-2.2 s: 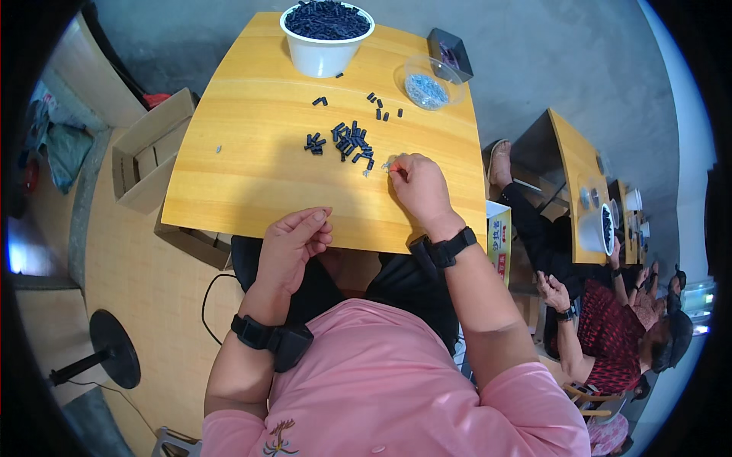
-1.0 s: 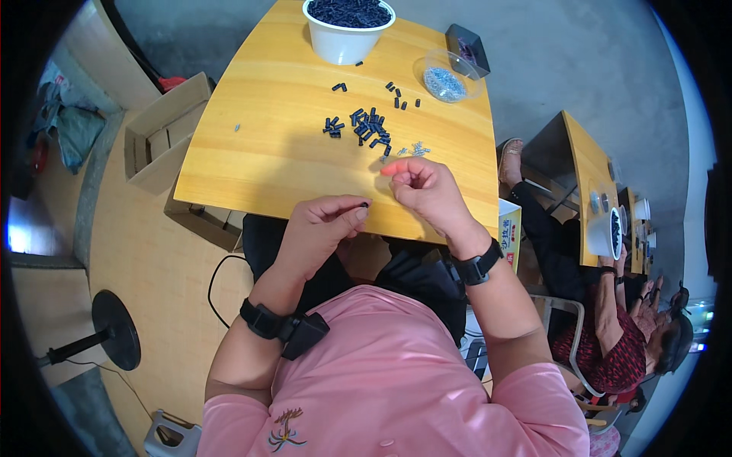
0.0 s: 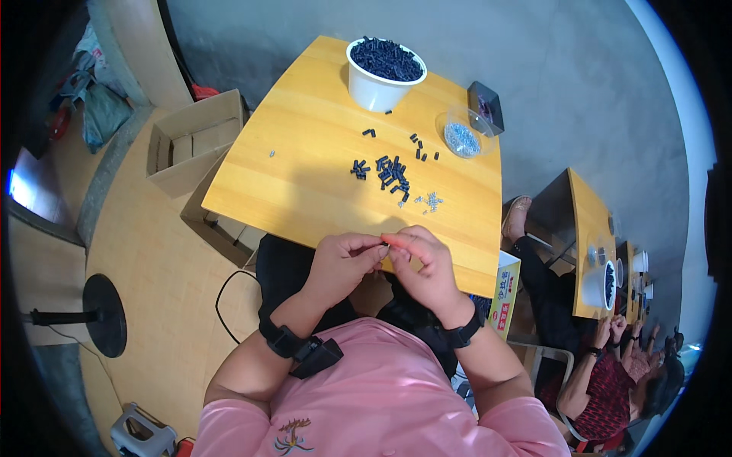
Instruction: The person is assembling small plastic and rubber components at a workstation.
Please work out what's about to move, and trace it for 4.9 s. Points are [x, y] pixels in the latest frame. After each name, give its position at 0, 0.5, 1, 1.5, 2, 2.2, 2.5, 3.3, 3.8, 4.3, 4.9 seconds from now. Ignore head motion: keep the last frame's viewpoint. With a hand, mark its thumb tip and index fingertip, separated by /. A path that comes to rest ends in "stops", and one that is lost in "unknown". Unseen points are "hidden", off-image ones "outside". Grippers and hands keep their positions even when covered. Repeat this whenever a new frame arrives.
small black plastic clip piece: [383, 243] [371, 236] [362, 233] [357, 227] [355, 226] [355, 227] [356, 227] [356, 226] [361, 229] [367, 233] [384, 236]
tiny metal spring: [383, 240] [374, 237] [365, 233] [359, 227] [357, 227] [357, 228] [358, 228] [358, 226] [363, 230] [369, 233] [386, 236]
small black plastic clip piece: hidden hidden hidden hidden hidden hidden hidden hidden [380, 207] [392, 211] [391, 237]
left hand: [384, 251]/[387, 244] [367, 239]/[373, 237] [359, 236]/[364, 235] [352, 227]/[357, 228] [351, 227]/[357, 228] [351, 228]/[357, 229] [351, 228]/[357, 229] [351, 227]/[356, 228] [359, 232]/[361, 231] [366, 236]/[368, 233] [383, 243]/[385, 239]
right hand: [394, 258]/[388, 241] [370, 254]/[372, 231] [371, 241]/[369, 222] [395, 187]/[386, 181] [392, 186]/[383, 181] [387, 186]/[380, 182] [386, 194]/[377, 190] [380, 201]/[371, 195] [386, 211]/[391, 210] [394, 214]/[399, 212] [394, 231]/[392, 224]

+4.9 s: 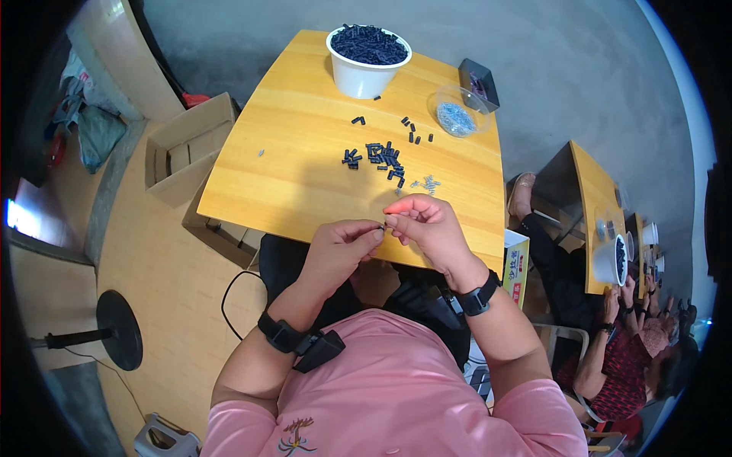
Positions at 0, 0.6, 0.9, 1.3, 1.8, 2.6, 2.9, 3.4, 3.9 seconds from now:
left hand: [380, 233]/[382, 229] [380, 230]/[383, 226] [378, 230]/[382, 225] [378, 229]/[381, 225] [373, 225]/[379, 226] [372, 237]/[381, 237] [363, 259]/[371, 262] stops
right hand: [390, 220]/[387, 213] [388, 220]/[386, 211] [387, 217]/[385, 208] [383, 222]/[383, 212] [377, 226]/[376, 216] [374, 251]/[378, 232] [368, 273]/[369, 257] [369, 269]/[372, 253] [370, 267]/[375, 256]

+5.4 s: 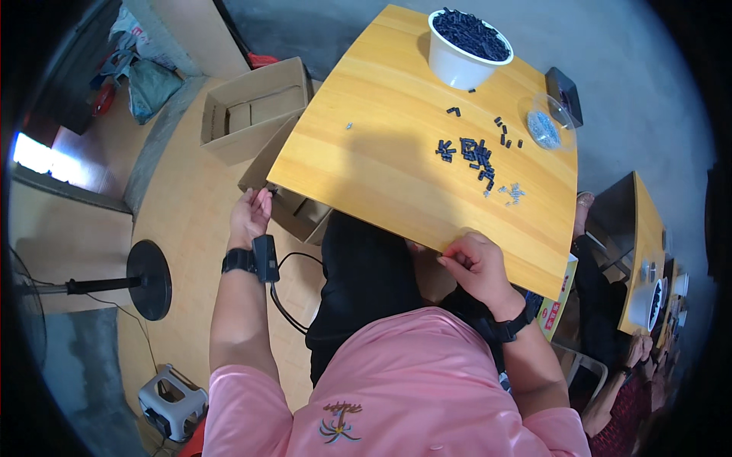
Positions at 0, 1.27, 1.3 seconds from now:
left hand: [248, 188]/[257, 190] [409, 185]/[414, 180] [410, 187]/[415, 181]
right hand: [446, 262]/[453, 257] [462, 195]/[466, 193] [460, 189]/[464, 188]

